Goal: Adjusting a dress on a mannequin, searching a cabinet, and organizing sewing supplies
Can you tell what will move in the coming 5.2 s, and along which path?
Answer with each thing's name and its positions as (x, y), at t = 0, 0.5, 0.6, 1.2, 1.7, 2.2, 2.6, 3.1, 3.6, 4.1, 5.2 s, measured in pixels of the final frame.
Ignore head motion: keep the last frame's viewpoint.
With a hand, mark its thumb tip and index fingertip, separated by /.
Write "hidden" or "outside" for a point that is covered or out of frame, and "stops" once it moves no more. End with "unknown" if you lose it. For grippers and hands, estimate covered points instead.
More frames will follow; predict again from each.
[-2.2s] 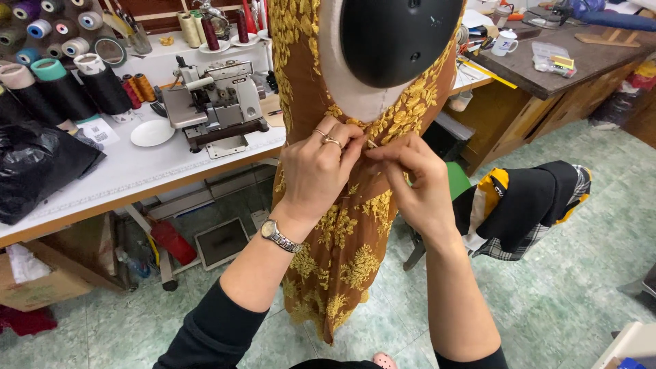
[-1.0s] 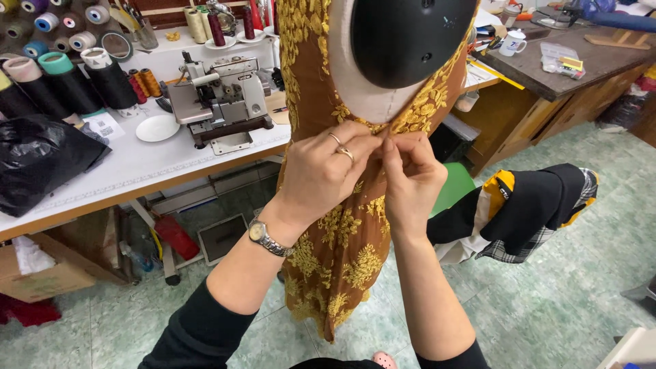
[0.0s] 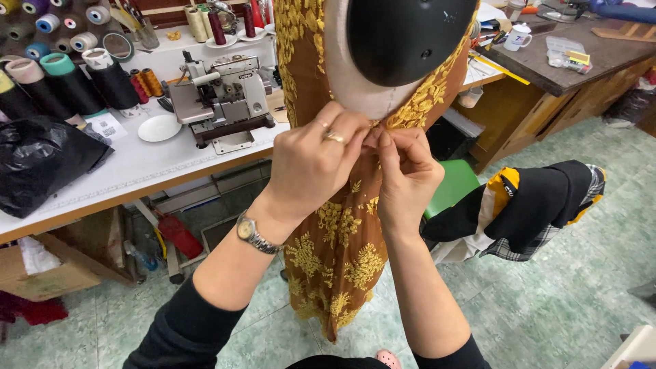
left hand: (368, 129)/(361, 129) (364, 133)/(362, 132) (362, 132)/(362, 133) (362, 132)/(361, 134) (363, 132)/(362, 132) (358, 126)/(359, 125) (365, 131)/(363, 130) (362, 119)/(356, 119) (357, 119)/(359, 129) (365, 136)/(351, 135) (358, 133)/(357, 134)
right hand: (382, 135)/(377, 139) (382, 138)/(377, 133) (388, 145)/(382, 135) (392, 157)/(395, 144) (389, 147)/(388, 138) (392, 135)/(389, 130) (391, 135)/(388, 130) (387, 133)/(385, 129) (391, 140)/(389, 138) (388, 136)/(385, 135) (386, 131)/(381, 132)

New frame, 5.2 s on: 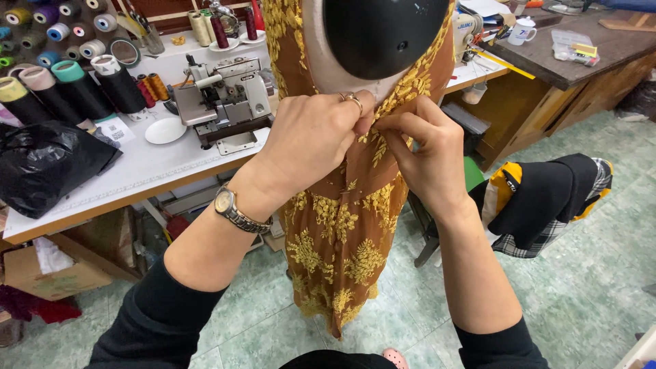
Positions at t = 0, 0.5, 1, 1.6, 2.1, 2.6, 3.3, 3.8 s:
brown dress with gold embroidery: (354, 179) (354, 180) (356, 180) (355, 179) (348, 167) stops
left hand: (354, 128)/(353, 129) (351, 125)/(358, 136) (351, 132)/(353, 124) (352, 123)/(356, 126) (300, 215)/(318, 213) (303, 243)/(317, 237) (363, 295)/(378, 286) (378, 222)/(379, 210)
right hand: (382, 126)/(376, 127) (380, 126)/(373, 126) (408, 120)/(402, 115) (381, 137)/(380, 135) unknown

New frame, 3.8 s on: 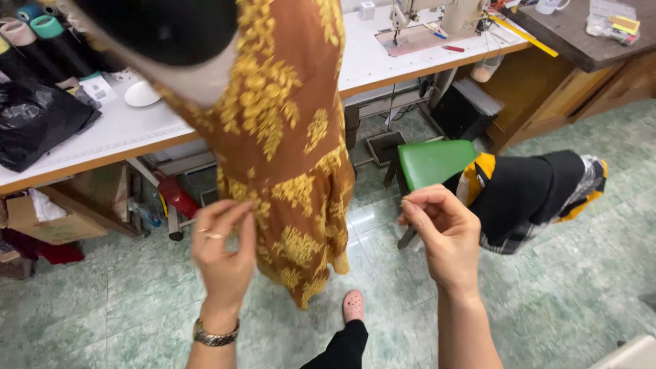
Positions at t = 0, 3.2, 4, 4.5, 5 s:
left hand: (247, 215)/(247, 203) outside (307, 45)/(296, 42) stops
right hand: (406, 204)/(409, 203) outside (293, 49)/(281, 48) (273, 66)/(274, 61) (279, 61)/(279, 60)

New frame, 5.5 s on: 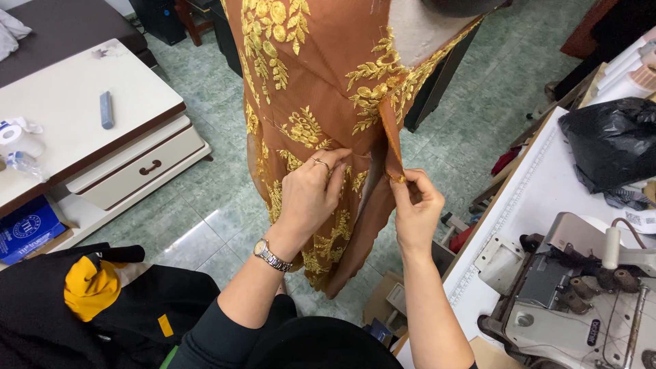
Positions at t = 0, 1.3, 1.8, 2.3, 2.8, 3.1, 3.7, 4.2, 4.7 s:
left hand: (341, 166)/(351, 155) (357, 156)/(368, 157) (349, 177)/(361, 171) (343, 165)/(353, 156) (350, 169)/(347, 160) (356, 177)/(360, 175) (354, 163)/(368, 155) (356, 148)/(360, 158) (351, 148)/(356, 149)
right hand: (392, 176)/(391, 175) (396, 180)/(398, 179) (382, 184)/(385, 181) (358, 176)/(361, 164) (367, 173)/(359, 159) (371, 175)/(371, 163) (384, 173)/(384, 172) (379, 171)/(379, 170) (368, 159)/(369, 156)

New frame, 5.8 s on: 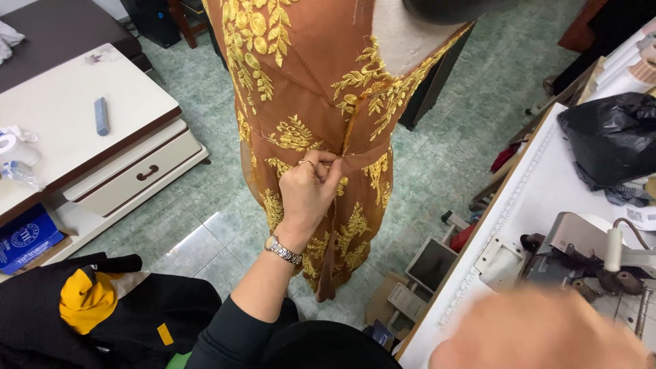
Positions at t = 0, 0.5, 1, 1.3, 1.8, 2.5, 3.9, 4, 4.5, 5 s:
left hand: (337, 160)/(333, 162) (334, 161)/(333, 160) (336, 158)/(333, 159) (337, 157)/(329, 158) (339, 154)/(319, 147) (338, 153)/(330, 153) (342, 169)/(336, 172) (343, 169)/(338, 172) (334, 165)/(329, 163) (338, 164)/(336, 162)
right hand: (450, 125)/(421, 141) (414, 171)/(414, 180) (372, 162)/(373, 163) (370, 159)/(372, 163) (368, 159)/(368, 163) (367, 158)/(368, 160) (359, 163)/(357, 165) (357, 162)/(354, 163) (358, 162)/(358, 161) (357, 166)/(359, 167)

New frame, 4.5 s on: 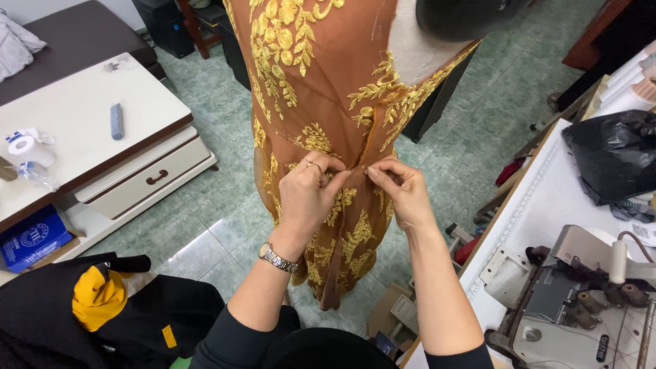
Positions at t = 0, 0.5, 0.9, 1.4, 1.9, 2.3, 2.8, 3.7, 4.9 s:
brown dress with gold embroidery: (330, 138) (330, 138) (330, 136) (326, 133) (338, 137) (344, 139) (346, 142) (351, 141) (362, 164)
left hand: (345, 173)/(341, 171) (349, 172)/(347, 170) (347, 171)/(346, 169) (343, 172)/(341, 168) (374, 132)/(363, 115) (372, 122)/(379, 117) (381, 121)/(390, 116) (394, 106)/(400, 108) (412, 88)/(403, 101)
right hand: (368, 170)/(368, 170) (366, 174)/(369, 176) (366, 171)/(367, 168) (363, 171)/(373, 168) (409, 113)/(413, 106) (410, 111)/(409, 108) (409, 110)/(408, 110) (429, 127)/(438, 114) (428, 123)/(433, 118)

